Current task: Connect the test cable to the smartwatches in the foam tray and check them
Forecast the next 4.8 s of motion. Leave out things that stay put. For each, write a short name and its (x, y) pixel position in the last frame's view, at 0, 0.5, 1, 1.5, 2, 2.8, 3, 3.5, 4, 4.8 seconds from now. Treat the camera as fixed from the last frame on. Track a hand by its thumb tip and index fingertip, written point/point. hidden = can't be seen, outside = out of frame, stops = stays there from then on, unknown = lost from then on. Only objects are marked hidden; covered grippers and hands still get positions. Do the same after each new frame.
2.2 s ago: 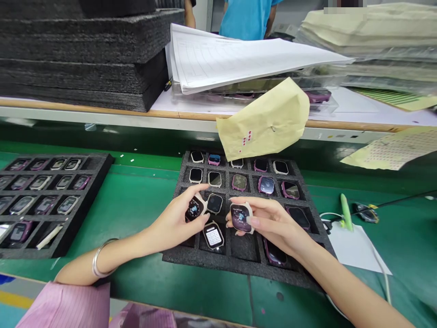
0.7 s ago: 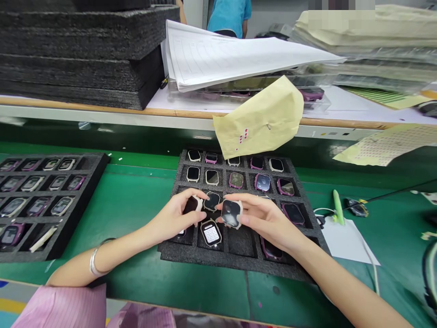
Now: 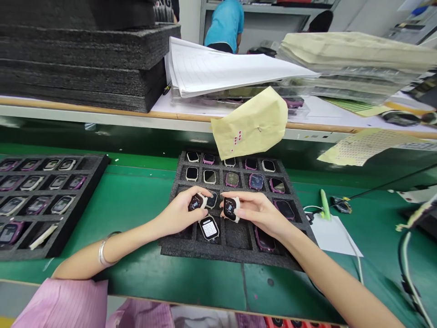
white-cased smartwatch: (197, 202) (197, 201) (198, 201) (198, 201) (199, 201) (198, 201) (196, 200) (204, 200) (207, 201) (200, 198)
white-cased smartwatch: (231, 209) (229, 206) (235, 208) (236, 206) (234, 210) (236, 209) (235, 208) (235, 202) (239, 206) (238, 201)
left hand: (206, 210)/(210, 197) (206, 211)/(212, 197) (205, 208)/(211, 195) (205, 207)/(212, 194) (205, 208)/(211, 194) (206, 207)/(211, 194) (205, 206)/(209, 194) (204, 204)/(212, 188) (207, 205)/(214, 189) (210, 204)/(213, 191)
right hand: (233, 211)/(222, 194) (232, 209)/(219, 193) (237, 208)/(224, 192) (238, 205)/(225, 191) (237, 211)/(223, 196) (238, 208)/(222, 195) (237, 207)/(221, 195) (238, 201)/(225, 188) (238, 203)/(227, 190) (241, 207)/(232, 189)

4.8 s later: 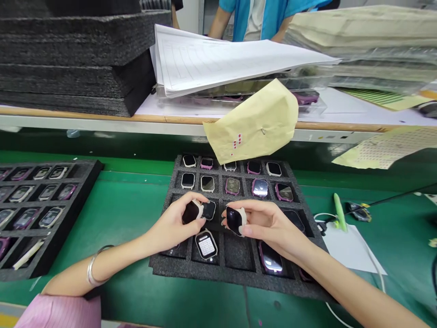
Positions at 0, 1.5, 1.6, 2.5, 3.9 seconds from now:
white-cased smartwatch: (193, 211) (200, 204) (199, 209) (199, 218) (204, 217)
left hand: (204, 219)/(208, 203) (209, 219)/(213, 197) (207, 222)/(214, 203) (208, 225)/(213, 212) (208, 221)/(213, 205)

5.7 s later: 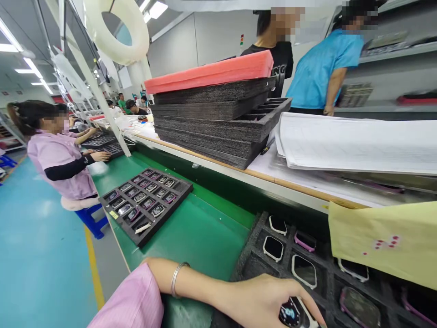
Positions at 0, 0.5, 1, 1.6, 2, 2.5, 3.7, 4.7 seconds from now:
white-cased smartwatch: (295, 313) (296, 308) (294, 319) (290, 327) outside outside outside outside
left hand: outside/(325, 323) outside/(320, 308) outside/(321, 327) outside outside outside/(313, 321) outside outside

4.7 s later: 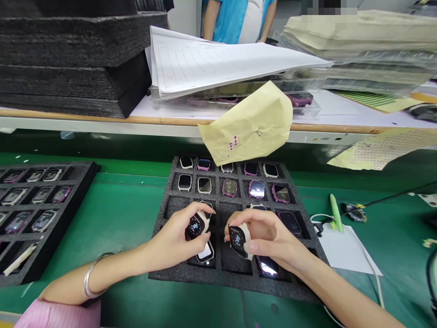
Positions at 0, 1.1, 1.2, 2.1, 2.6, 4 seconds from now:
white-cased smartwatch: (239, 241) (242, 235) (243, 235) (233, 221) (236, 223) (234, 237)
left hand: (206, 233)/(213, 216) (205, 233)/(212, 219) (206, 231)/(211, 216) (203, 218)/(210, 205) (204, 223)/(212, 209) (208, 238)/(217, 220)
right hand: (247, 245)/(234, 225) (247, 238)/(237, 220) (248, 238)/(238, 219) (237, 213)/(222, 201) (237, 216)/(225, 201) (242, 249)/(230, 223)

